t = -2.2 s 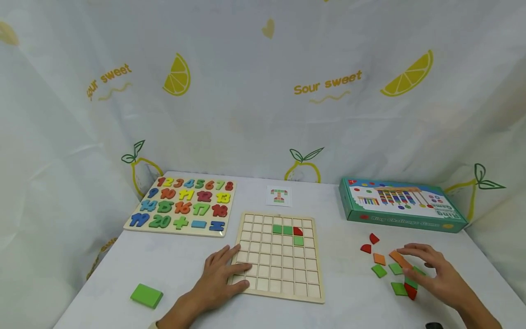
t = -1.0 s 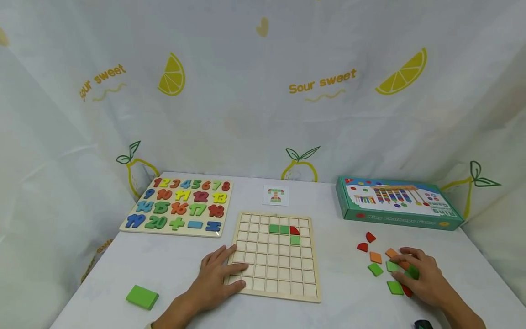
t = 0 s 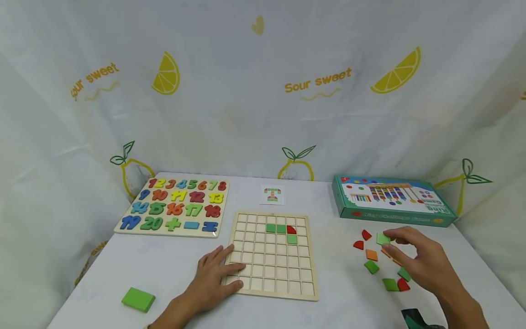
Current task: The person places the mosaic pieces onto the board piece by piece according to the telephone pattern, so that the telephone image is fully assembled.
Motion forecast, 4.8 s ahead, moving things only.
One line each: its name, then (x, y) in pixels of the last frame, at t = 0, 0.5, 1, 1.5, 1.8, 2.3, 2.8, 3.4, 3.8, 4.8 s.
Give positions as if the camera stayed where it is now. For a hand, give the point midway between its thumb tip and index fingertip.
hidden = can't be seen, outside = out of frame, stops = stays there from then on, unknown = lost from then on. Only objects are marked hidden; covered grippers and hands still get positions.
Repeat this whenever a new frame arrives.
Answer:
green square tile: (383, 239) (347, 220) (303, 211) (274, 209) (265, 212) (261, 221) (260, 226) stops
right hand: (390, 241) (355, 223) (311, 214) (282, 211) (271, 214) (267, 222) (266, 226) (271, 217) (282, 217) (361, 232)

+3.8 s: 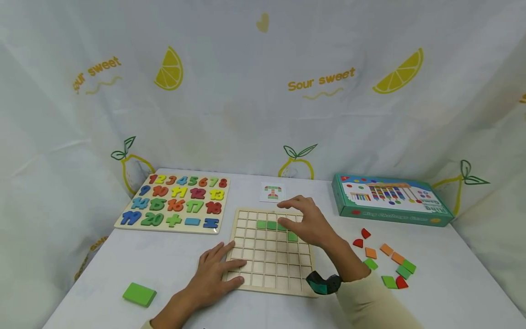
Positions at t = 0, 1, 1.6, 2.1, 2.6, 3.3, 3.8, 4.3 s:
red quarter-circle tile: (401, 282) (401, 282) (401, 282) (401, 282) (401, 282) (399, 276) (400, 259) (391, 237)
right hand: (284, 215) (363, 230) (395, 235) (401, 239) (405, 273) (403, 281) (404, 262) (394, 239)

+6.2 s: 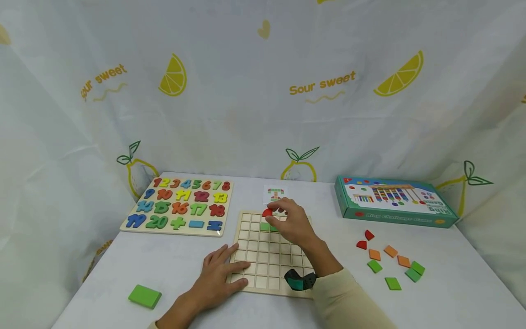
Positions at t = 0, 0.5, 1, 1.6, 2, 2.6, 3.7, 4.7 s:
red quarter-circle tile: (267, 213) (255, 217) (255, 224) stops
right hand: (272, 213) (262, 218) (261, 224) (260, 226) (266, 218) (288, 213) (389, 238) (418, 275)

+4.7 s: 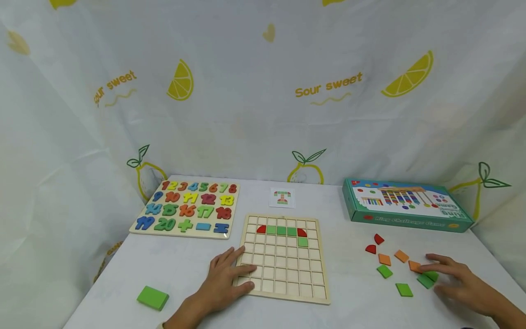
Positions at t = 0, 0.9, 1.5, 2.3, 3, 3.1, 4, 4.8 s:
green square tile: (425, 281) (420, 276) (416, 251) (353, 227) (287, 215) (280, 216) (262, 231) (260, 237)
right hand: (431, 281) (428, 278) (420, 255) (360, 229) (294, 218) (287, 219) (265, 232) (265, 237)

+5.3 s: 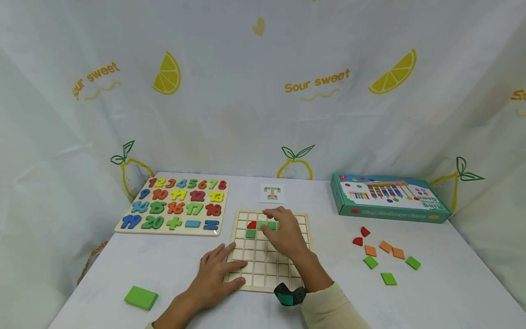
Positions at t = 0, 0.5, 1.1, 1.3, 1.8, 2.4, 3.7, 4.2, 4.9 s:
orange square tile: (398, 253) (398, 253) (398, 253) (398, 253) (398, 253) (398, 253) (405, 242) (397, 232) (343, 215)
right hand: (268, 220) (297, 221) (354, 233) (368, 234) (395, 242) (405, 250) (412, 245) (402, 232) (351, 217)

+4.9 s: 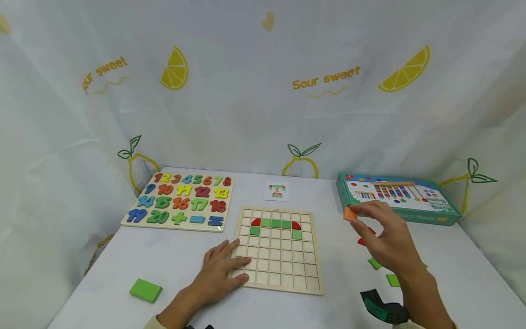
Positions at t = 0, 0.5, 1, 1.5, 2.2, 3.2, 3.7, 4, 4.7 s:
orange square tile: (350, 214) (305, 214) (282, 221) (276, 229) stops
right hand: (358, 216) (312, 215) (287, 222) (281, 229) (282, 227) (342, 218) (383, 226) (397, 230) (407, 239)

